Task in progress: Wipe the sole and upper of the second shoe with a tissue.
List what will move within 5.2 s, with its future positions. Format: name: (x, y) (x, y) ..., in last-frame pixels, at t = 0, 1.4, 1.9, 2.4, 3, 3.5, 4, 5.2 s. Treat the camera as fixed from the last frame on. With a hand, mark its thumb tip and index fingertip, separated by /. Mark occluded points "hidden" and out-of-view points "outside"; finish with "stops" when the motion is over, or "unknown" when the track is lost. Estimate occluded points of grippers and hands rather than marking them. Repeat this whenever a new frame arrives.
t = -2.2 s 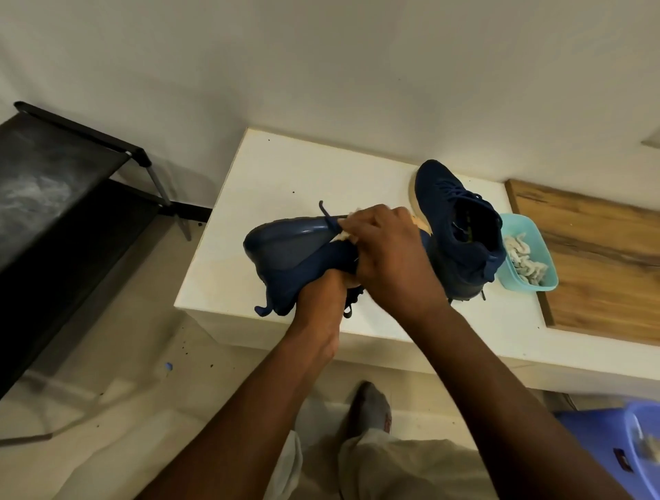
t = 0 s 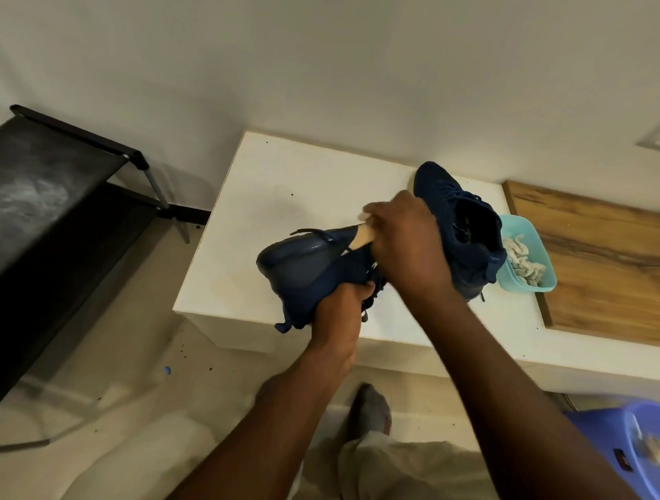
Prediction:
navy blue sneaker with tan sole: (335, 266) (335, 260) (336, 261) (351, 262) (347, 257) (341, 258) (339, 257) (343, 261)
crumpled stained white tissue: (365, 215) (387, 209) (392, 209) (388, 216) (391, 213) (382, 215) (379, 217) (376, 217)
left hand: (365, 286)/(371, 290) (368, 281)/(366, 280) (368, 280)/(357, 279) (380, 222)/(368, 232) (365, 246)/(344, 212) (363, 250)/(327, 210) (359, 248)/(325, 209) (363, 254)/(318, 199)
right hand: (378, 225)/(367, 216) (402, 209)/(390, 205) (402, 210)/(393, 203) (404, 218)/(388, 205) (404, 214)/(391, 206) (398, 226)/(386, 209) (398, 231)/(382, 230) (391, 228)/(380, 209)

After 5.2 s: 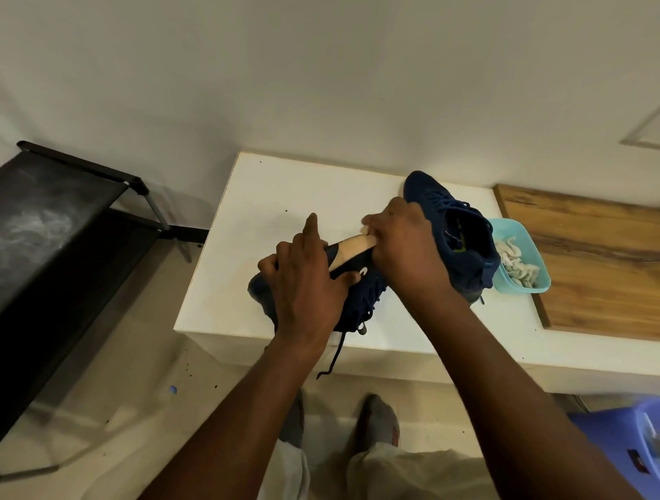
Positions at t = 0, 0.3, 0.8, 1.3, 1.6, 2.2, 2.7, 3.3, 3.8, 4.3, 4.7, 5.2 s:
navy blue sneaker with tan sole: (336, 274) (336, 275) (330, 271) (328, 278) (325, 279) (328, 278) (327, 278) (326, 279) (304, 292) stops
crumpled stained white tissue: (366, 229) (363, 226) (359, 222) (355, 223) (335, 235) (375, 218) (396, 221) (349, 227) (333, 239) (355, 228) (387, 229) (369, 227)
left hand: (355, 266)/(308, 215) (352, 262)/(305, 214) (343, 257)/(327, 228) (346, 249)/(321, 240) (339, 246)/(319, 240) (347, 254)/(322, 247) (346, 254)/(322, 246) (342, 252)/(320, 243) (323, 261)/(301, 252) stops
right hand: (380, 239)/(369, 221) (363, 249)/(348, 229) (376, 238)/(365, 225) (368, 236)/(356, 222) (348, 253)/(334, 236) (390, 224)/(379, 211) (402, 223)/(392, 213) (357, 244)/(345, 230) (343, 249)/(332, 231) (367, 227)/(357, 216) (393, 230)/(385, 219) (376, 227)/(365, 220)

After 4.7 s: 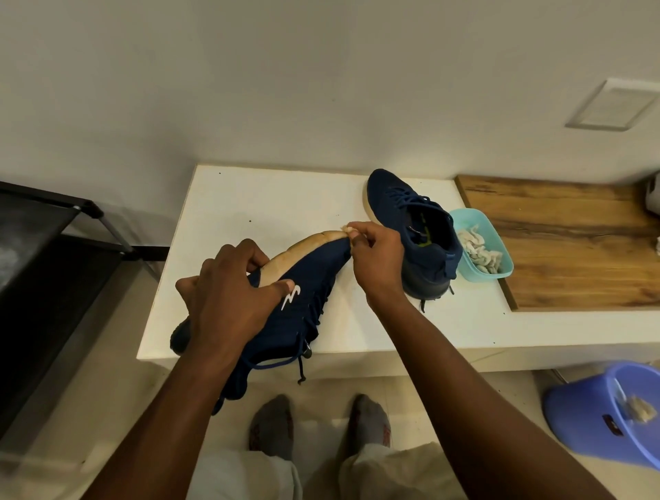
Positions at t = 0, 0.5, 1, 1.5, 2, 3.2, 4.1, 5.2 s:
crumpled stained white tissue: (350, 231) (331, 230) (326, 237) (312, 241) (319, 235) (323, 226) (286, 240) (352, 230)
right hand: (355, 231)/(347, 221) (337, 230)/(326, 224) (337, 242)/(327, 234) (321, 258)/(309, 245) (326, 242)/(316, 232) (338, 231)/(326, 221) (298, 256)/(288, 238) (362, 233)/(351, 221)

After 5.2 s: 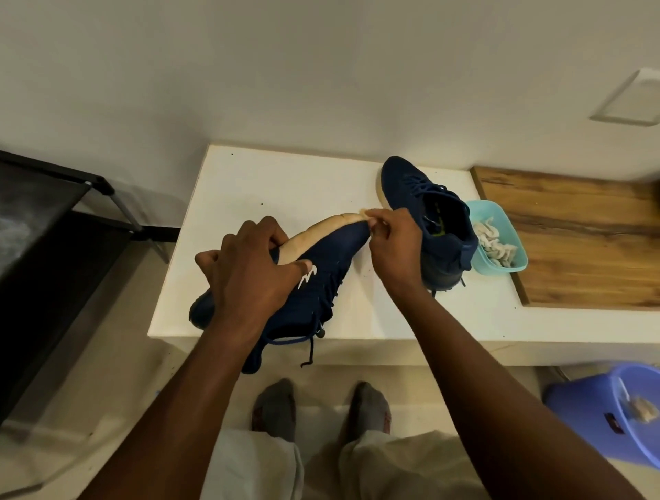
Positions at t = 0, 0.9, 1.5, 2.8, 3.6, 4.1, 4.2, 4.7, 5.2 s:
navy blue sneaker with tan sole: (287, 280) (287, 281) (283, 281) (282, 288) (286, 278) (292, 276) (291, 274) (292, 267) (287, 259)
crumpled stained white tissue: (367, 216) (316, 217) hidden hidden (346, 220) (335, 226) (321, 229) (303, 251) (323, 228)
left hand: (310, 255)/(282, 245) (309, 253)/(280, 236) (291, 247)/(248, 201) (269, 260)/(235, 211) (302, 270)/(251, 212) (300, 263)/(264, 237) (298, 259)/(260, 236) (292, 238)/(252, 231) (288, 251)/(274, 248)
right hand: (377, 220)/(366, 208) (330, 229)/(319, 214) (293, 254)/(273, 246) (279, 249)/(264, 248) (350, 222)/(343, 216) (342, 233)/(332, 221) (329, 239)/(318, 226) (315, 258)/(301, 250) (329, 229)/(325, 221)

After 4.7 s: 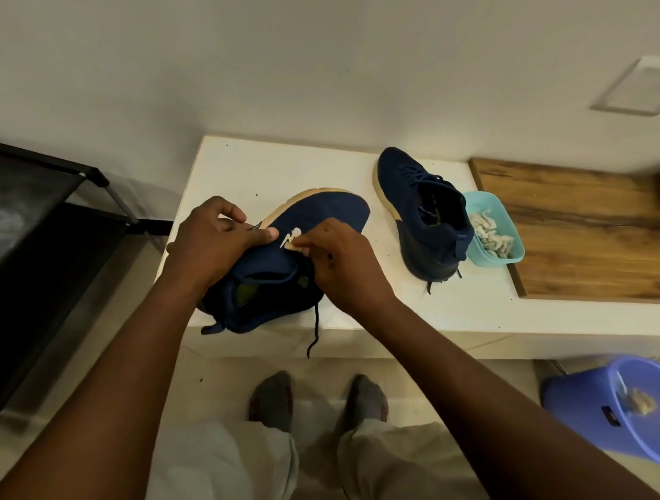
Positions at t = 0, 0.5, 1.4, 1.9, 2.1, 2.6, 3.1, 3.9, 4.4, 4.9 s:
navy blue sneaker with tan sole: (284, 256) (278, 247) (269, 237) (265, 235) (263, 237) (278, 243) (294, 250) (296, 247) (286, 234) (284, 226)
crumpled stained white tissue: (295, 240) (316, 217) (349, 216) (324, 212) (304, 217) (300, 212) (338, 208) (295, 222) (330, 204) (350, 207)
left hand: (284, 226)/(244, 220) (279, 239)/(265, 237) (294, 192)/(279, 238) (273, 199)/(288, 218) (291, 210)/(303, 220) (281, 207)/(305, 217) (298, 213)/(323, 227) (275, 205)/(316, 222) (296, 210)/(327, 215) (320, 255)/(320, 259)
right hand: (307, 247)/(293, 240) (321, 219)/(318, 210) (355, 215)/(355, 212) (326, 218)/(321, 204) (310, 227)/(298, 211) (313, 222)/(300, 210) (357, 213)/(337, 205) (315, 224)/(292, 222) (337, 214)/(323, 216) (356, 207)/(347, 196)

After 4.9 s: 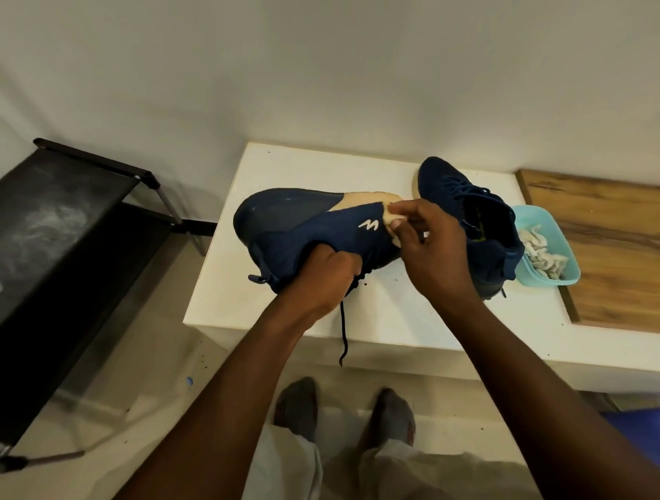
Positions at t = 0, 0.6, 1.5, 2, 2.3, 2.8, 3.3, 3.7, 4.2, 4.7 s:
navy blue sneaker with tan sole: (325, 235) (325, 278) (305, 307) (334, 296) (339, 294) (349, 285) (367, 240) (375, 223) (379, 171) (391, 218)
crumpled stained white tissue: (392, 219) (363, 246) (324, 262) (363, 191) (367, 177) (385, 167) (407, 143) (427, 108) (431, 139) (455, 115)
left hand: (359, 266)/(359, 270) (364, 242)/(322, 238) (318, 225)/(307, 230) (337, 185)/(346, 213) (340, 183)/(353, 207) (358, 180)/(360, 219) (359, 132)/(392, 158) (395, 163)/(394, 176) (368, 113)/(368, 100) (397, 144)/(370, 168)
right hand: (398, 219)/(389, 207) (370, 240)/(357, 233) (331, 269)/(322, 258) (374, 204)/(363, 198) (386, 188)/(371, 178) (407, 167)/(388, 156) (421, 168)/(413, 146) (450, 121)/(440, 100) (430, 160)/(436, 138) (476, 121)/(466, 100)

